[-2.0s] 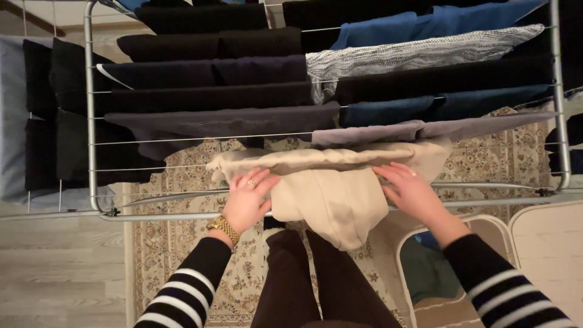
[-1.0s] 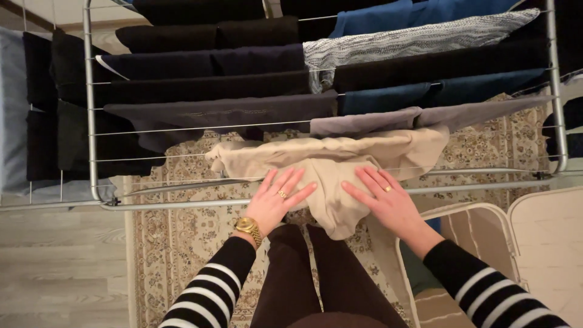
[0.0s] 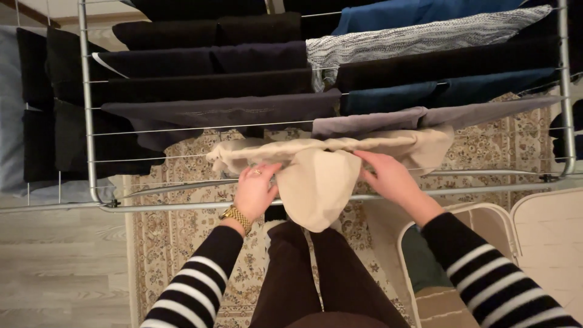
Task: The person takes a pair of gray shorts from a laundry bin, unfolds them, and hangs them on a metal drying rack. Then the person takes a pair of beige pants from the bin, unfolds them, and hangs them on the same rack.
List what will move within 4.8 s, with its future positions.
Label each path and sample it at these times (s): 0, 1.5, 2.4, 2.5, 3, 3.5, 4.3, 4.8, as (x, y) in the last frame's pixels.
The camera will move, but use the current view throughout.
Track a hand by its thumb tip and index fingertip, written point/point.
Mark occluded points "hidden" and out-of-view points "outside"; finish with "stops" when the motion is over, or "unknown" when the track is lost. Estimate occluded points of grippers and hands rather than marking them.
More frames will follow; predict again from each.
beige pants: (326, 162) (329, 146) (324, 151) (324, 150) (330, 139) (334, 139) (328, 151) (321, 143)
left hand: (277, 186)/(281, 166) (279, 183)/(281, 174) (278, 185)/(281, 176) (278, 185)/(281, 177) (275, 183)/(279, 174) (274, 184)/(280, 174) (258, 186)/(256, 176) (217, 165)/(216, 155)
right hand: (361, 173)/(355, 154) (306, 158)/(312, 158) (328, 164)/(329, 164) (319, 167)/(318, 165) (311, 157)/(308, 153) (318, 156)/(323, 155) (333, 164)/(337, 154) (389, 134)/(385, 129)

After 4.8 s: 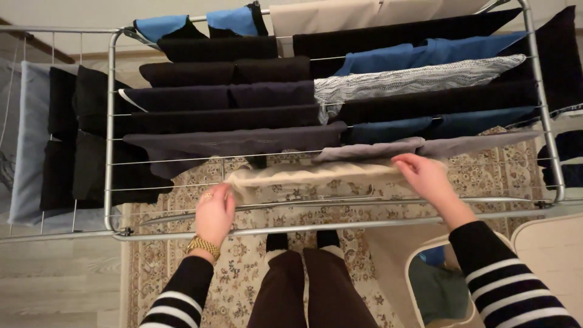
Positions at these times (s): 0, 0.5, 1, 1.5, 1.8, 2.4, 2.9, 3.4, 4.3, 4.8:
beige pants: (332, 174) (331, 180) (332, 176) (331, 177) (332, 179) (315, 178) (311, 185) (312, 177) (314, 187) (310, 182)
left hand: (232, 195)/(230, 186) (244, 176)/(235, 177) (241, 178)/(237, 174) (243, 179)/(243, 178) (240, 177)/(242, 174) (200, 186)/(200, 179) (203, 195)/(204, 192) (228, 194)/(232, 185) (236, 195)/(233, 194) (206, 193)/(216, 189)
right hand: (397, 166)/(392, 161) (411, 162)/(419, 162) (411, 158)/(421, 164) (405, 158)/(409, 163) (419, 158)/(418, 155) (430, 172)/(427, 169) (418, 184)/(419, 178) (381, 190)/(377, 179) (351, 185)/(356, 184) (399, 179)/(401, 175)

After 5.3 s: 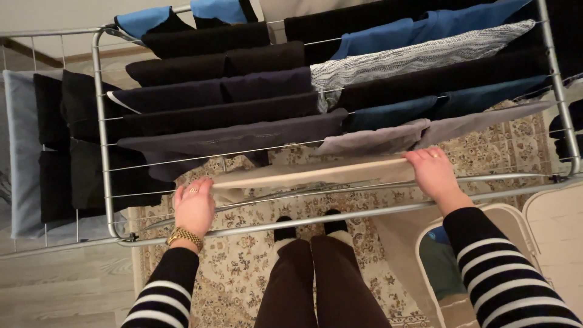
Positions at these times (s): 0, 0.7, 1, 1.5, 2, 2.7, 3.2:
beige pants: (312, 174) (326, 172) (341, 169) (371, 165) (402, 159) (422, 158) (423, 155)
left hand: (208, 197)/(211, 182) (257, 246)/(250, 226) (269, 256)/(260, 229) (271, 266)/(258, 227) (273, 264)/(255, 225) (278, 258)/(258, 224) (272, 263)/(254, 225)
right hand: (411, 160)/(406, 157) (441, 164)/(419, 151) (460, 159)/(440, 148) (495, 149)/(473, 141) (530, 144)/(517, 136) (560, 129)/(548, 121) (557, 133)/(549, 123)

